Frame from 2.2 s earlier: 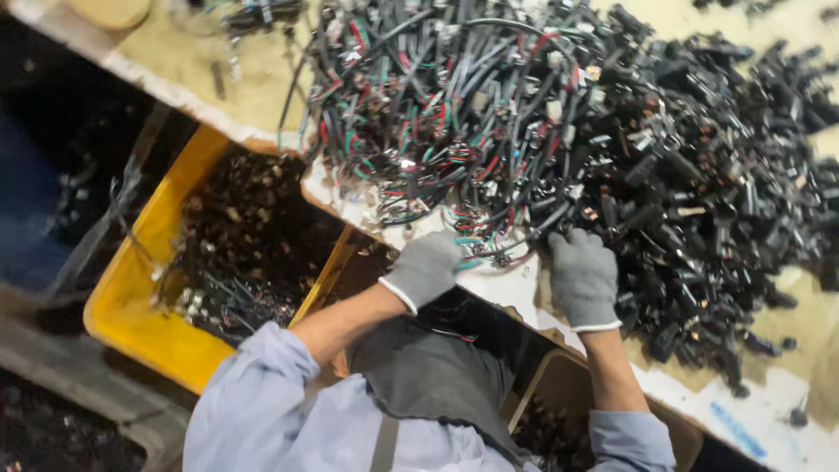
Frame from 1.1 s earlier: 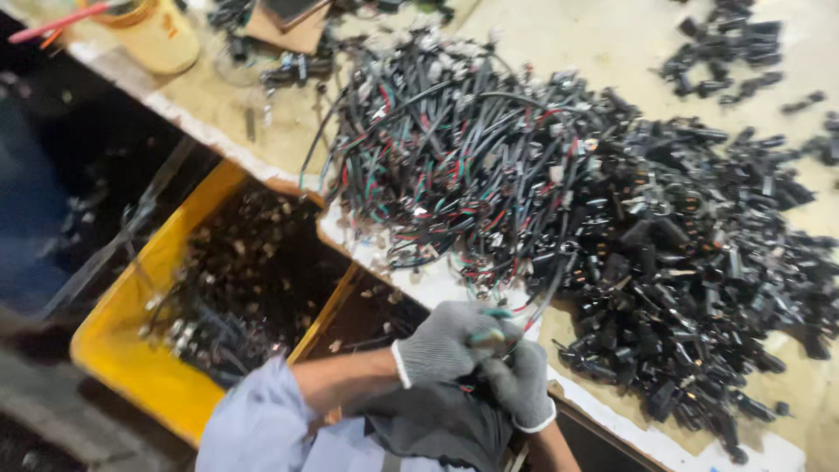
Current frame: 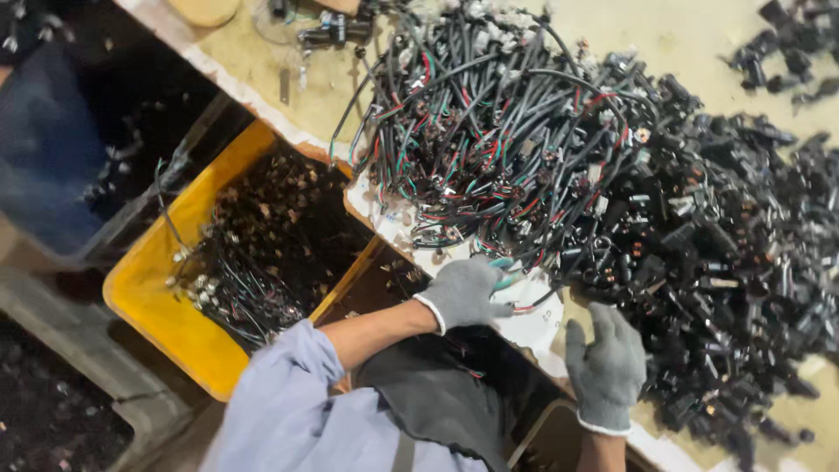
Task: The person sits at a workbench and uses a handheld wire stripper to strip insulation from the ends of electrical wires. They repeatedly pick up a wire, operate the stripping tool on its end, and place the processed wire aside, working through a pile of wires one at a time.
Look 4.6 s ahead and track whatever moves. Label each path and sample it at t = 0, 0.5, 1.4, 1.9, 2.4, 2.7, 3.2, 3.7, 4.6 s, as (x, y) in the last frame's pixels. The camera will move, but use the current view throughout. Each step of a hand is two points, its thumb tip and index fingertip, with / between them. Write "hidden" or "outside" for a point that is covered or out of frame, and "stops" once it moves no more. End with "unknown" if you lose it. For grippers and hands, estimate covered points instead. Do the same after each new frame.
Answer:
teal-handled pliers: (502, 273) (454, 263) (490, 291) (465, 291) (520, 335) (442, 351) (516, 326) (521, 328) (533, 325)
black ignition switch barrel: hidden hidden hidden (627, 347) (539, 364) hidden hidden hidden hidden
black cable with red and green wires: hidden hidden hidden (531, 270) (541, 284) (487, 309) (402, 312) hidden hidden
black ignition switch barrel: hidden hidden hidden hidden hidden hidden hidden (607, 313) (545, 370)
black cable with red and green wires: hidden hidden hidden (588, 282) (588, 282) (588, 282) (562, 290) (567, 279) (586, 301)
left hand: (501, 316)/(493, 293) (464, 269)/(464, 254) (481, 309)/(505, 296) (505, 324)/(519, 292) (537, 359)/(557, 337) (477, 403)/(493, 390) (509, 326)/(508, 321) (516, 333)/(511, 323) (549, 360)/(566, 342)
right hand: (573, 324)/(595, 304) (577, 278)/(605, 272) (549, 303)/(573, 276) (580, 321)/(605, 322) (508, 388)/(525, 345) (469, 391)/(488, 369) (490, 386)/(502, 373) (594, 327)/(614, 316) (510, 384)/(534, 336)

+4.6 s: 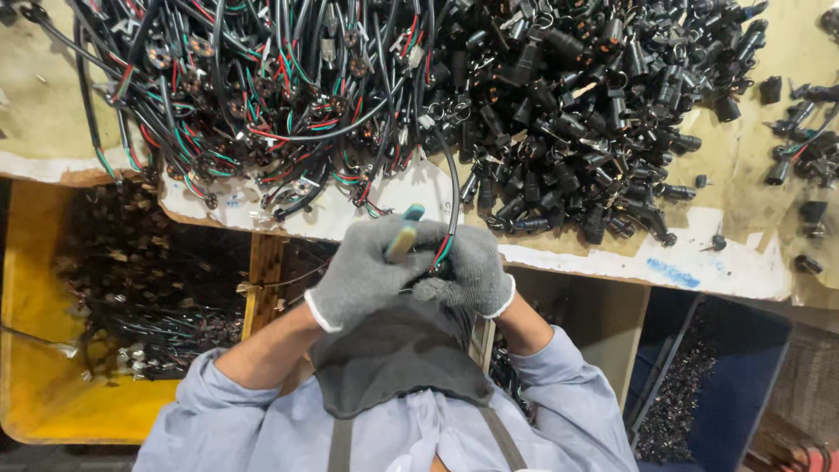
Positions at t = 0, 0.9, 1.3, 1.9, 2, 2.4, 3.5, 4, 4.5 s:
teal-handled pliers: (406, 233) (344, 185) (355, 199) (364, 222) (340, 218) (351, 209) (357, 343) (382, 211) (347, 221)
black cable with red and green wires: (451, 177) (356, 293) hidden hidden hidden hidden hidden hidden hidden
black ignition switch barrel: hidden hidden hidden (493, 203) (482, 202) (469, 203) hidden hidden hidden
black cable with red and green wires: hidden hidden hidden (389, 135) (384, 146) (387, 133) (379, 225) hidden hidden
black ignition switch barrel: hidden hidden hidden (448, 202) (448, 202) (448, 202) (448, 202) (448, 202) (470, 202)
left hand: (436, 259)/(445, 231) (354, 203)/(346, 193) (373, 211)/(365, 201) (385, 230)/(379, 221) (359, 232)/(357, 221) (356, 225)/(357, 206) (399, 338)/(404, 335) (406, 228)/(385, 227) (354, 231)/(358, 219)
right hand: (416, 299)/(418, 240) (388, 327)/(396, 299) (464, 197)/(457, 183) (478, 191)/(483, 193) (478, 191)/(475, 191) (440, 199)/(461, 186) (392, 316)/(394, 297) (439, 243)/(441, 212) (475, 213)/(480, 185)

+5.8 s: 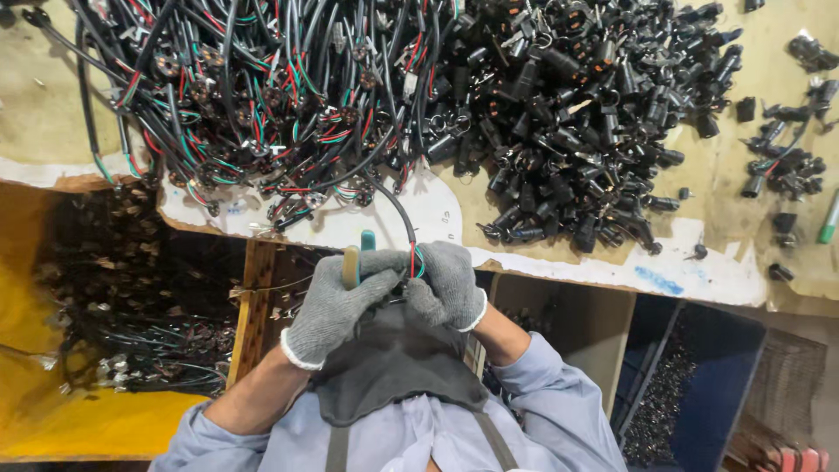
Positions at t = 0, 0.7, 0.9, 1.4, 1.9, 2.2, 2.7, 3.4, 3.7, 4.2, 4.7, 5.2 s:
teal-handled pliers: (358, 257) (293, 290) (387, 427) (390, 206) (390, 220) (361, 211) (317, 235) (292, 190) (337, 216) (387, 229) (356, 213) (309, 241)
black cable with red and green wires: (396, 206) (386, 225) (356, 261) hidden hidden hidden hidden hidden hidden hidden hidden hidden
black ignition switch barrel: hidden hidden hidden hidden (493, 132) (425, 257) (430, 276) hidden hidden hidden hidden hidden
black cable with red and green wires: hidden hidden hidden hidden (390, 148) (384, 160) (403, 192) (333, 271) hidden hidden hidden hidden
black ignition switch barrel: hidden hidden hidden hidden hidden hidden hidden hidden hidden (463, 164) (447, 260) (428, 286)
black cable with red and green wires: hidden hidden hidden hidden hidden hidden hidden hidden hidden (423, 167) (423, 171) (437, 201)
left hand: (393, 279)/(402, 260) (374, 326)/(368, 319) (418, 413)/(427, 395) (404, 221)/(388, 219) (394, 233)/(391, 226) (393, 232)/(395, 219) (376, 250)/(373, 249) (292, 206)/(291, 192) (363, 228)/(358, 216) (371, 246)/(370, 232) (386, 239)/(390, 225) (380, 274)/(379, 237)
right hand: (408, 282)/(414, 266) (386, 307)/(392, 283) (397, 350)/(399, 330) (439, 225)/(439, 205) (495, 141)/(495, 124) (410, 256)/(420, 239) (399, 296)/(411, 261) (384, 340)/(384, 316) (446, 200)/(451, 184) (463, 178)/(470, 169) (409, 268)/(435, 247) (393, 305)/(416, 275)

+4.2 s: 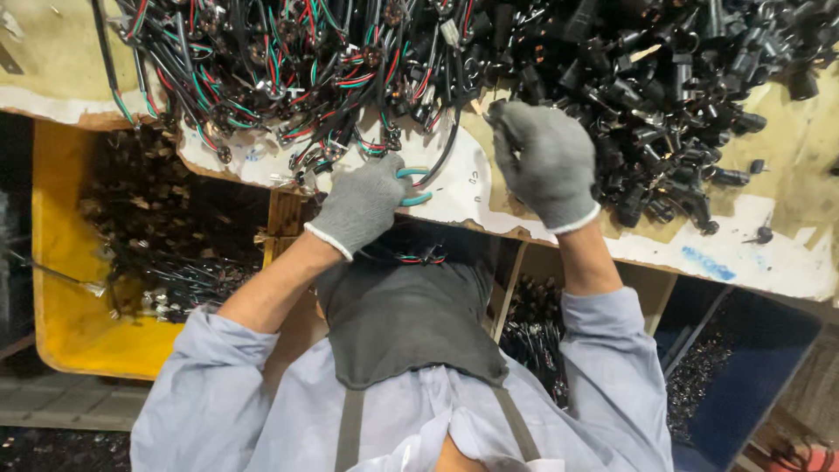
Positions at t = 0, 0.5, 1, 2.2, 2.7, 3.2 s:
teal-handled pliers: (412, 185) (378, 165) (319, 192) (354, 70) (429, 76) (347, 194)
black ignition switch barrel: (499, 115) (472, 223) (450, 248) hidden hidden hidden
black cable with red and green wires: (455, 118) (453, 121) (466, 157) (335, 251) hidden hidden
black ignition switch barrel: hidden hidden hidden hidden (494, 117) (559, 162)
left hand: (394, 202)/(393, 187) (408, 195)/(413, 181) (394, 233)/(395, 192) (357, 100)/(345, 51) (466, 106)/(427, 79) (370, 181)/(363, 160)
right hand: (498, 131)/(506, 121) (430, 228)/(459, 208) (411, 265)/(438, 236) (372, 280)/(376, 268) (488, 125)/(505, 104) (521, 152)/(548, 145)

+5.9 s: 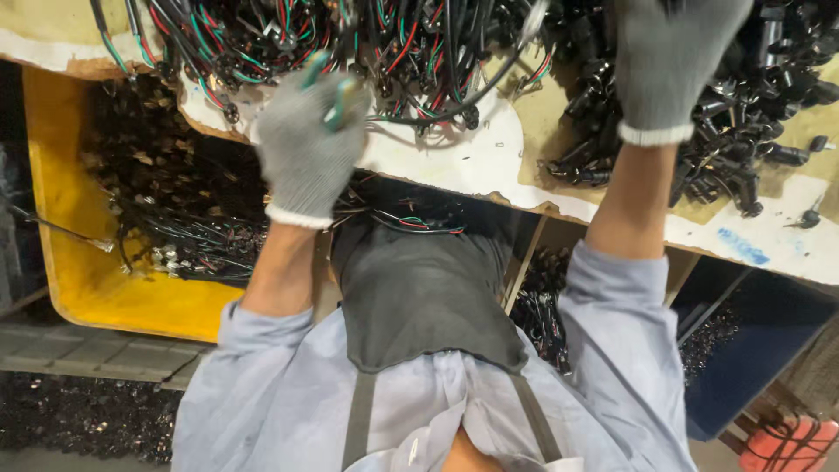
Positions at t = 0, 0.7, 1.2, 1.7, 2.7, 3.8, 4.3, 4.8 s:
teal-handled pliers: (328, 87) (389, 151) (380, 142) (419, 188) (343, 86) (422, 96) (403, 126) (408, 154)
black ignition switch barrel: hidden (503, 199) (478, 208) (466, 220) hidden hidden hidden hidden
black cable with red and green wires: (461, 105) (459, 102) (461, 100) (490, 144) (385, 223) hidden hidden hidden
black cable with red and green wires: hidden hidden hidden hidden hidden hidden (505, 45) (492, 64)
left hand: (374, 98)/(361, 84) (390, 162)/(398, 150) (391, 149)/(397, 127) (451, 212)/(461, 186) (409, 109)/(377, 114) (428, 119)/(415, 104) (423, 150)/(405, 136) (418, 166)/(413, 157)

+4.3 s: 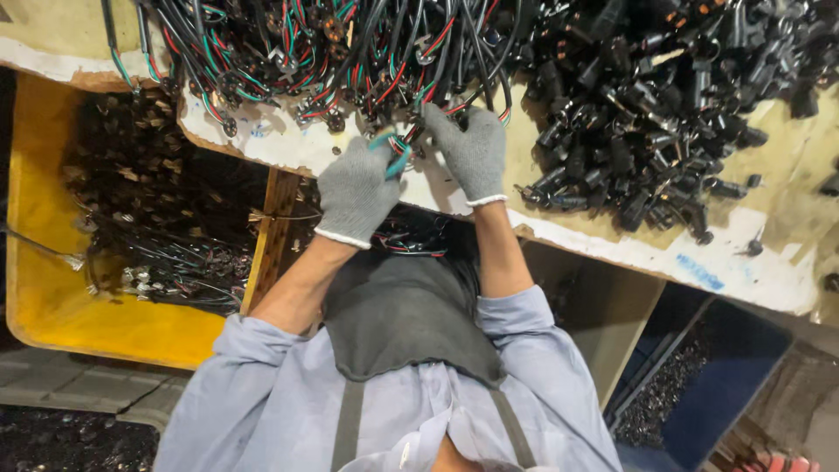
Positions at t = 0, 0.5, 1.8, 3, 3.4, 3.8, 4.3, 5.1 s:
teal-handled pliers: (391, 152) (394, 178) (409, 203) (392, 169) (328, 176) (366, 172) (366, 164) (385, 161)
black ignition switch barrel: hidden (558, 143) (449, 234) hidden hidden hidden hidden hidden
black cable with red and green wires: (482, 87) (472, 103) (439, 154) hidden hidden hidden hidden hidden
black ignition switch barrel: hidden hidden hidden hidden (536, 176) (529, 209) (406, 142) (483, 217)
left hand: (408, 174)/(392, 161) (403, 189)/(398, 181) (439, 228)/(452, 197) (397, 180)/(391, 166) (342, 167)/(323, 179) (374, 183)/(369, 176) (381, 175)/(373, 172) (368, 173)/(388, 155)
right hand: (425, 108)/(439, 127) (536, 148)/(546, 136) (422, 265)/(441, 225) (534, 205)/(562, 190) (519, 174)/(544, 170) (501, 189)/(518, 182) (385, 139)/(409, 142) (453, 220)/(477, 207)

